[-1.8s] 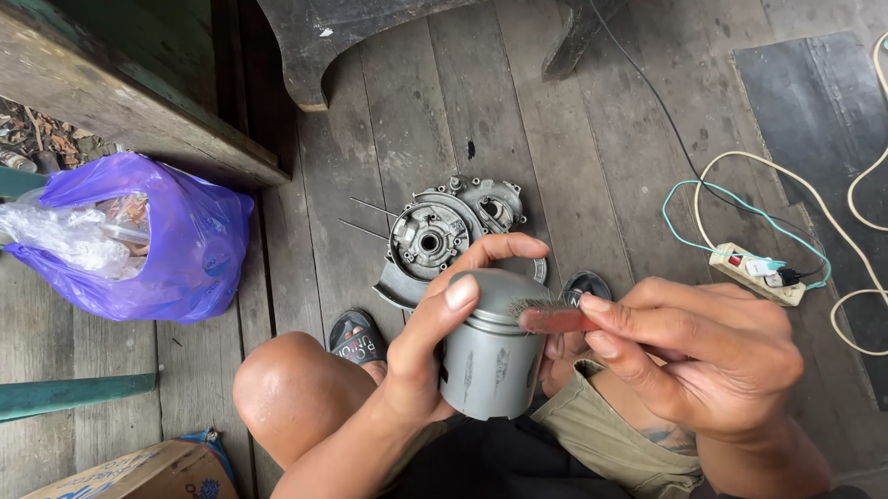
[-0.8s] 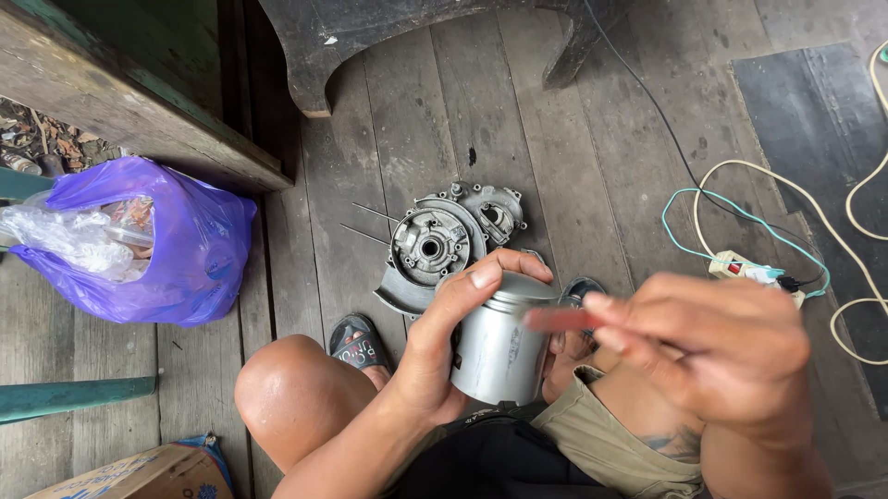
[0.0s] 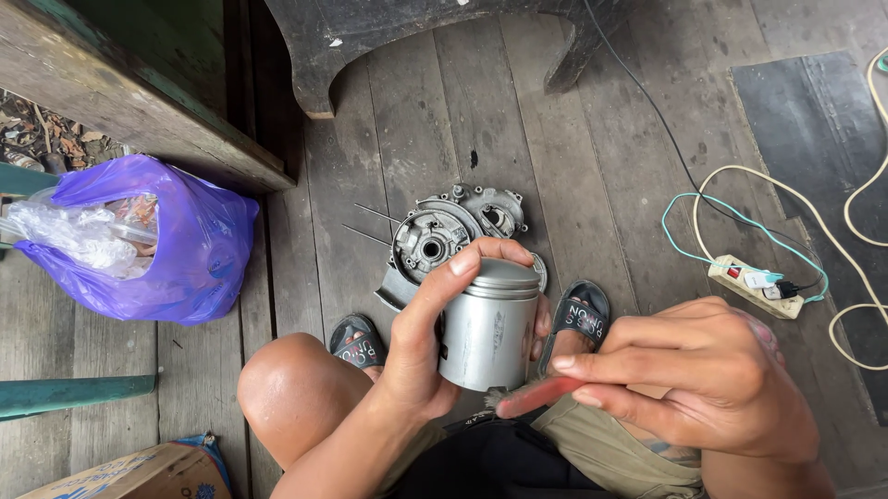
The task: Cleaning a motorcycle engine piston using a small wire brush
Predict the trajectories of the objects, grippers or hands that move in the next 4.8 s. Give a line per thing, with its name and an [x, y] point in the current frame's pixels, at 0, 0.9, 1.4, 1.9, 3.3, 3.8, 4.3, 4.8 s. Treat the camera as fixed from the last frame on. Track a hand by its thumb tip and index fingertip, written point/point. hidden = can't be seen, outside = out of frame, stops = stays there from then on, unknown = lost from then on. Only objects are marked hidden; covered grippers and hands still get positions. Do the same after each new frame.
silver metal engine piston: [490, 326] [499, 337] [499, 342] [498, 338] [484, 328] stops
small red-handled wire brush: [545, 392] [538, 393] [580, 318] [543, 384] [542, 368] [579, 301] [533, 379] [547, 376]
left hand: [463, 258]/[524, 262] [484, 278]/[536, 277] [489, 283]/[539, 282] [485, 282]/[535, 275] [455, 275]/[507, 257] [467, 281]/[516, 259] [467, 270]/[513, 254] [473, 275]/[515, 253]
right hand: [583, 384]/[573, 371] [567, 392]/[577, 380] [606, 336]/[609, 305] [573, 378]/[579, 371] [568, 378]/[564, 351] [592, 319]/[578, 300] [563, 378]/[555, 366] [580, 375]/[564, 359]

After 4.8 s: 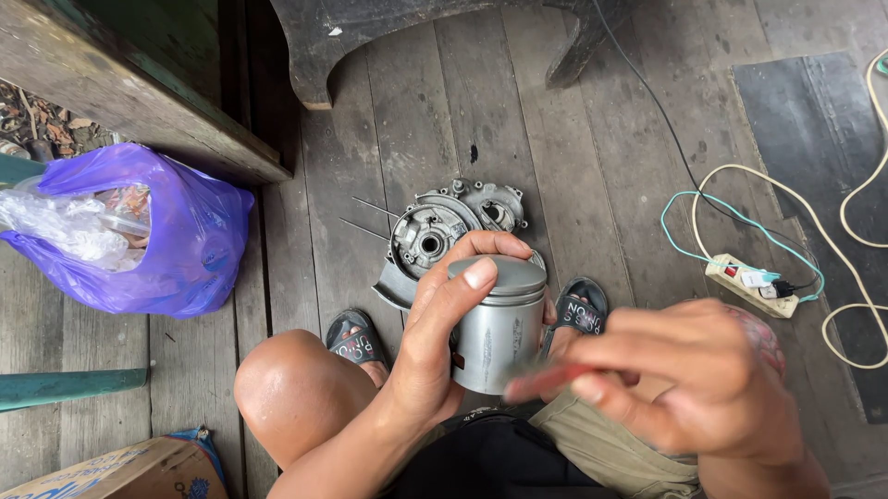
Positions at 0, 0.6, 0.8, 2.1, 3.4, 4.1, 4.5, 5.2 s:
silver metal engine piston: [498, 327] [500, 336] [498, 328] [495, 326] [505, 343] [525, 318] [521, 317] [504, 351]
small red-handled wire brush: [554, 378] [603, 303] [534, 396] [534, 405] [600, 328] [578, 340] [597, 329] [616, 322]
left hand: [484, 276]/[524, 255] [487, 285]/[530, 266] [486, 279]/[526, 260] [484, 278]/[516, 257] [499, 307]/[529, 271] [582, 353]/[516, 247] [560, 362]/[526, 247] [493, 348]/[552, 249]
right hand: [586, 378]/[571, 362] [616, 319]/[627, 292] [572, 390]/[568, 364] [596, 418]/[561, 391] [633, 343]/[619, 321] [621, 360]/[604, 327] [638, 354]/[625, 319] [643, 336]/[637, 312]

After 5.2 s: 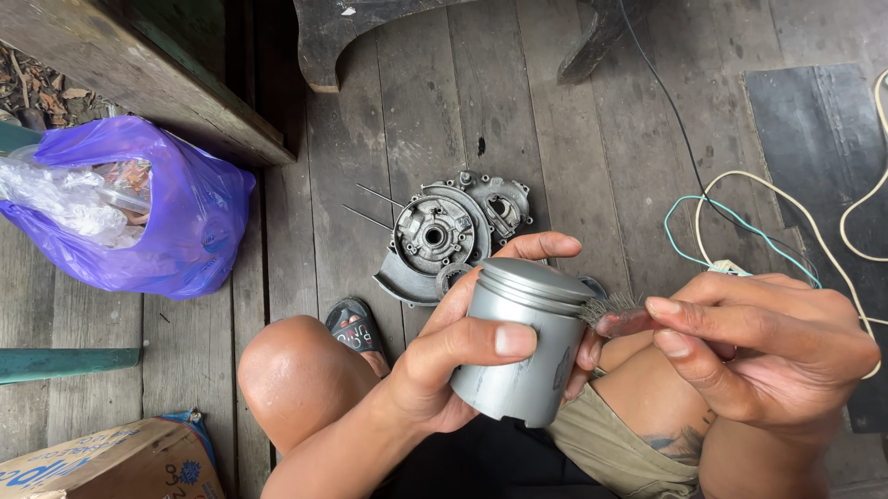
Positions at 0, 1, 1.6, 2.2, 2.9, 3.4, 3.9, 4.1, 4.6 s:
silver metal engine piston: [523, 342] [526, 272] [523, 263] [559, 290] [541, 297] [530, 290] [525, 279] [523, 280] [518, 276]
small red-handled wire brush: [635, 320] [555, 289] [558, 265] [587, 247] [597, 292] [605, 287] [596, 283] [595, 303] [615, 264]
left hand: [516, 339]/[576, 241] [553, 303]/[479, 191] [476, 257]/[483, 205] [529, 281]/[536, 223] [595, 323]/[521, 220] [581, 332]/[534, 234] [557, 316]/[523, 222] [561, 316]/[526, 221] [553, 312]/[520, 221]
right hand: [662, 335]/[660, 311] [598, 314]/[577, 290] [595, 302]/[577, 264] [618, 280]/[607, 242] [636, 325]/[625, 293] [641, 319]/[635, 280] [631, 312]/[625, 283] [628, 329]/[622, 300] [640, 293]/[634, 257]

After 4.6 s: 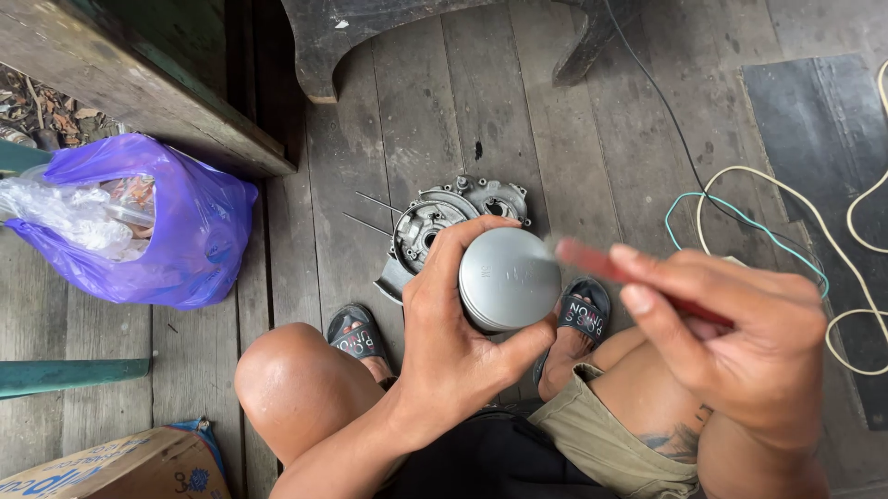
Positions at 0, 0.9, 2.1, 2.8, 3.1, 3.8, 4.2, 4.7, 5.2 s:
small red-handled wire brush: [604, 266] [590, 280] [587, 296] [592, 295] [589, 275] [598, 274] [593, 292] [597, 266] [594, 308]
right hand: [630, 294]/[622, 258] [615, 306]/[604, 272] [623, 316]/[611, 286] [622, 321]/[615, 283] [621, 300]/[609, 266] [624, 300]/[614, 265] [625, 314]/[610, 281] [629, 289]/[622, 258] [623, 325]/[614, 293]

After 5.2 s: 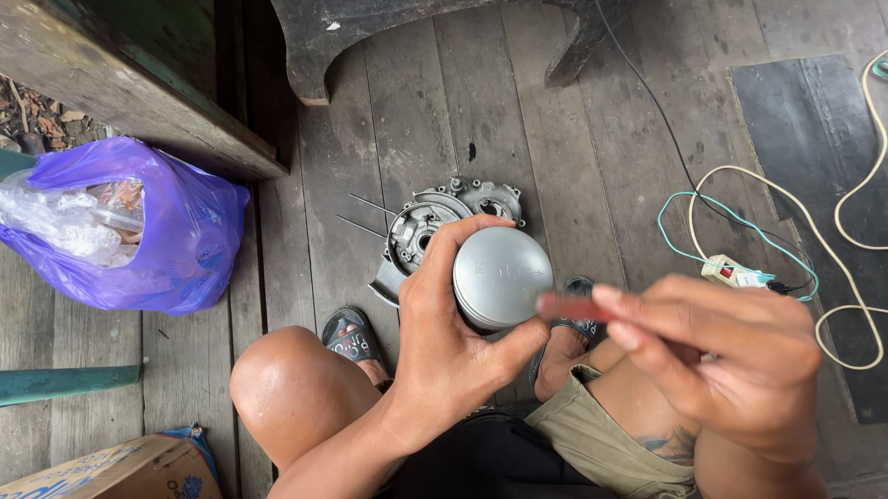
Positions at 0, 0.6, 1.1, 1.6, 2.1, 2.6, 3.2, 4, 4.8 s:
small red-handled wire brush: [586, 308] [584, 260] [575, 316] [586, 277] [577, 298] [582, 291] [582, 295] [583, 289] [589, 272]
right hand: [614, 325]/[605, 293] [614, 283]/[609, 250] [607, 340]/[594, 304] [617, 299]/[602, 266] [610, 324]/[602, 290] [614, 316]/[599, 280] [612, 319]/[599, 285] [608, 316]/[600, 278] [615, 301]/[606, 260]

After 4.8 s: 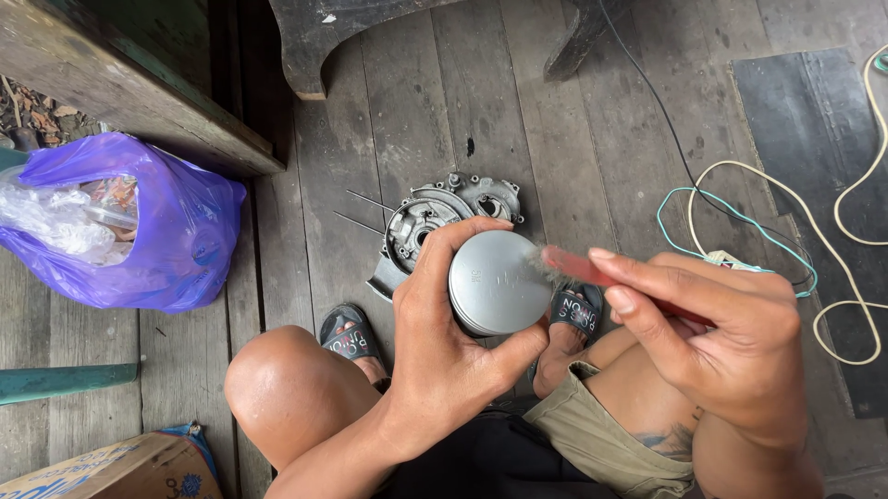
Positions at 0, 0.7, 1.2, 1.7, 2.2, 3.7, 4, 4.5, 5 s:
small red-handled wire brush: [587, 270] [584, 280] [582, 281] [576, 310] [586, 271] [585, 280] [584, 287] [579, 294] [588, 281]
right hand: [614, 299]/[604, 258] [607, 306]/[596, 269] [605, 306]/[594, 269] [609, 337]/[594, 299] [610, 297]/[600, 259] [607, 305]/[595, 268] [608, 308]/[597, 273] [605, 317]/[591, 281] [609, 309]/[599, 268]

